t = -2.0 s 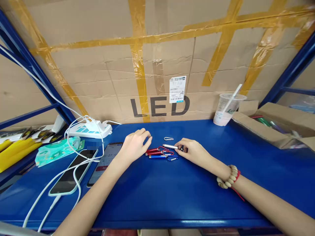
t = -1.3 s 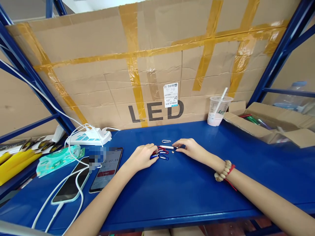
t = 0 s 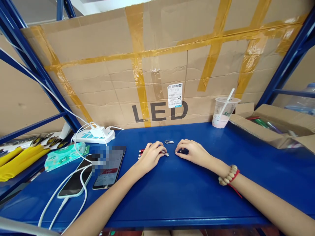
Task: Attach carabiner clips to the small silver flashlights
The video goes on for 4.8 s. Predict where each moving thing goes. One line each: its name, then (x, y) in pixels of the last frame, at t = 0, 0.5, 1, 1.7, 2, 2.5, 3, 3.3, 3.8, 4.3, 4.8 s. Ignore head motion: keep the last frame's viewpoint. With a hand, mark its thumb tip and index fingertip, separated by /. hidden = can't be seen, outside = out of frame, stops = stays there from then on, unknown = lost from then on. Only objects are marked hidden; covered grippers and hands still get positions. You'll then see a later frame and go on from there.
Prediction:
small silver flashlight: (165, 153) (166, 155) (158, 144) (165, 149) (164, 149) (164, 150) (164, 151) (166, 150) (167, 153) (163, 147) (160, 148)
small metal end cap with ring: (180, 151) (180, 151) (180, 151) (180, 151) (180, 151) (176, 152) (176, 154) (175, 157) (174, 155) (171, 155) (175, 152)
left hand: (164, 152)/(167, 154) (166, 154)/(167, 156) (159, 145)/(160, 141) (167, 153)/(169, 149) (166, 151)/(166, 147) (166, 152)/(168, 148) (167, 152)/(168, 149) (167, 152)/(171, 144) (167, 154)/(170, 152) (164, 148)/(166, 145) (163, 148)/(163, 144)
right hand: (177, 153)/(176, 153) (180, 143)/(179, 144) (180, 143)/(178, 143) (177, 151)/(171, 146) (177, 153)/(178, 148) (178, 153)/(175, 153) (177, 155)/(176, 152) (175, 157)/(174, 157) (176, 156)/(172, 155) (175, 153)/(171, 155) (176, 150)/(175, 151)

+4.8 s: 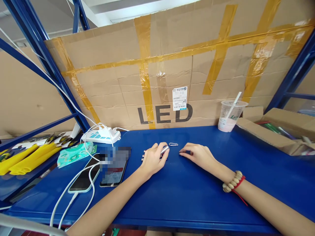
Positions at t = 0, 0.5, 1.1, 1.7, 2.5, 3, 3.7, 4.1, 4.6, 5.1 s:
small silver flashlight: (164, 149) (169, 151) (175, 160) (175, 161) (174, 156) (174, 155) (171, 154) (171, 154) (172, 157) (172, 158)
left hand: (168, 149)/(167, 146) (171, 152)/(171, 151) (175, 162)/(177, 161) (176, 162)/(177, 160) (174, 157)/(177, 155) (173, 157)/(176, 155) (172, 156)/(173, 153) (171, 155)/(173, 152) (173, 159)/(175, 155) (173, 159)/(175, 156)
right hand: (181, 152)/(180, 154) (180, 147)/(179, 147) (178, 159)/(180, 159) (178, 160)/(183, 169) (176, 155)/(179, 164) (177, 158)/(179, 161) (179, 155)/(174, 150) (180, 154)/(175, 149) (179, 156)/(178, 155) (178, 158)/(178, 158)

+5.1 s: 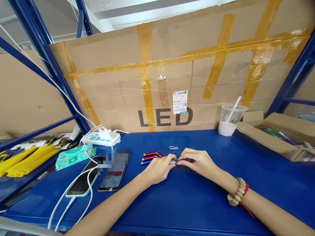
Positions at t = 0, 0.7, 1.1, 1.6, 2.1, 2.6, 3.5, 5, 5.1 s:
right hand: (178, 162)/(178, 162) (179, 162)/(178, 163) (179, 163)/(179, 164) (178, 163)/(180, 166) (178, 166)/(180, 167) (177, 165)/(179, 168) (178, 162)/(183, 167) stops

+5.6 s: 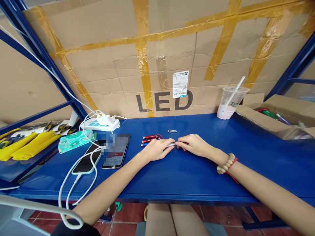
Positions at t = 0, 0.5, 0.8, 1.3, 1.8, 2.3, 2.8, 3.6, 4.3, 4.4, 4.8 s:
right hand: (175, 143)/(180, 149) (174, 144)/(182, 151) (179, 129)/(187, 144) (176, 135)/(190, 146) (180, 128)/(191, 139) (182, 125)/(193, 137) (179, 128)/(192, 138) (177, 133)/(175, 131) (177, 134)/(175, 132) stops

